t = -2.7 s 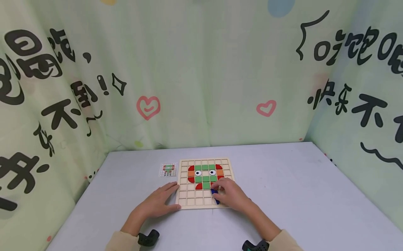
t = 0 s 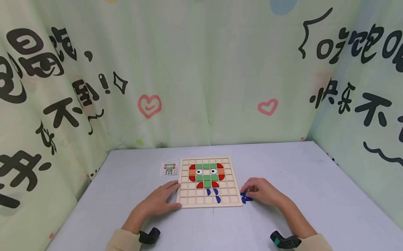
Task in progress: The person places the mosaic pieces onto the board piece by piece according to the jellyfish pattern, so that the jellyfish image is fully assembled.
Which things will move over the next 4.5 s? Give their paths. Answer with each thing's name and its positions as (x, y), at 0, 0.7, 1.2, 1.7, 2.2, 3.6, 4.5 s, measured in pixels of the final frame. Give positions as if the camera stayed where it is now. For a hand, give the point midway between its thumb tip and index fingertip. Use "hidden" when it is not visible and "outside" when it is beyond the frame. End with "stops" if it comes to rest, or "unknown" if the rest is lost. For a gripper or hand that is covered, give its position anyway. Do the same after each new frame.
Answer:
blue half-circle mosaic piece: (249, 199) (249, 199) (248, 198) (250, 194) (247, 192) (233, 191) (210, 198)
blue half-circle mosaic piece: (243, 195) (246, 190) (245, 186) stops
right hand: (248, 191) (249, 190) (250, 194) (251, 189) (251, 192) (236, 190) (215, 198)

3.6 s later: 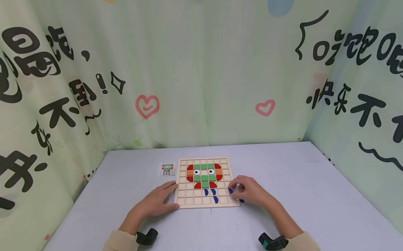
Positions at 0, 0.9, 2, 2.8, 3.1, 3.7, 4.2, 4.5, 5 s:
blue half-circle mosaic piece: (230, 191) (208, 198) stops
blue half-circle mosaic piece: (242, 201) (242, 201) (242, 201) (245, 195) (245, 194) (247, 191) (244, 191) (238, 190) (222, 190)
right hand: (234, 190) (212, 198) (240, 191) (249, 194) (248, 193) (249, 192) (247, 192) (240, 190) (225, 190)

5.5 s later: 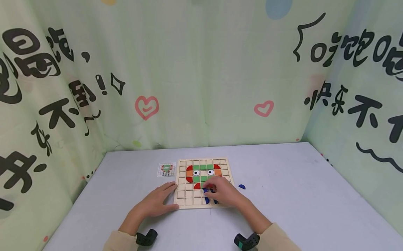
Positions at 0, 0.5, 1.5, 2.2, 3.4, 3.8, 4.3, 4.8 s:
blue half-circle mosaic piece: (242, 186) (242, 186) hidden (242, 186) (227, 191) (208, 197) (200, 200) (199, 201)
right hand: (209, 190) (201, 192) (229, 183) (245, 186) (230, 190) (213, 196) (203, 198) (204, 196)

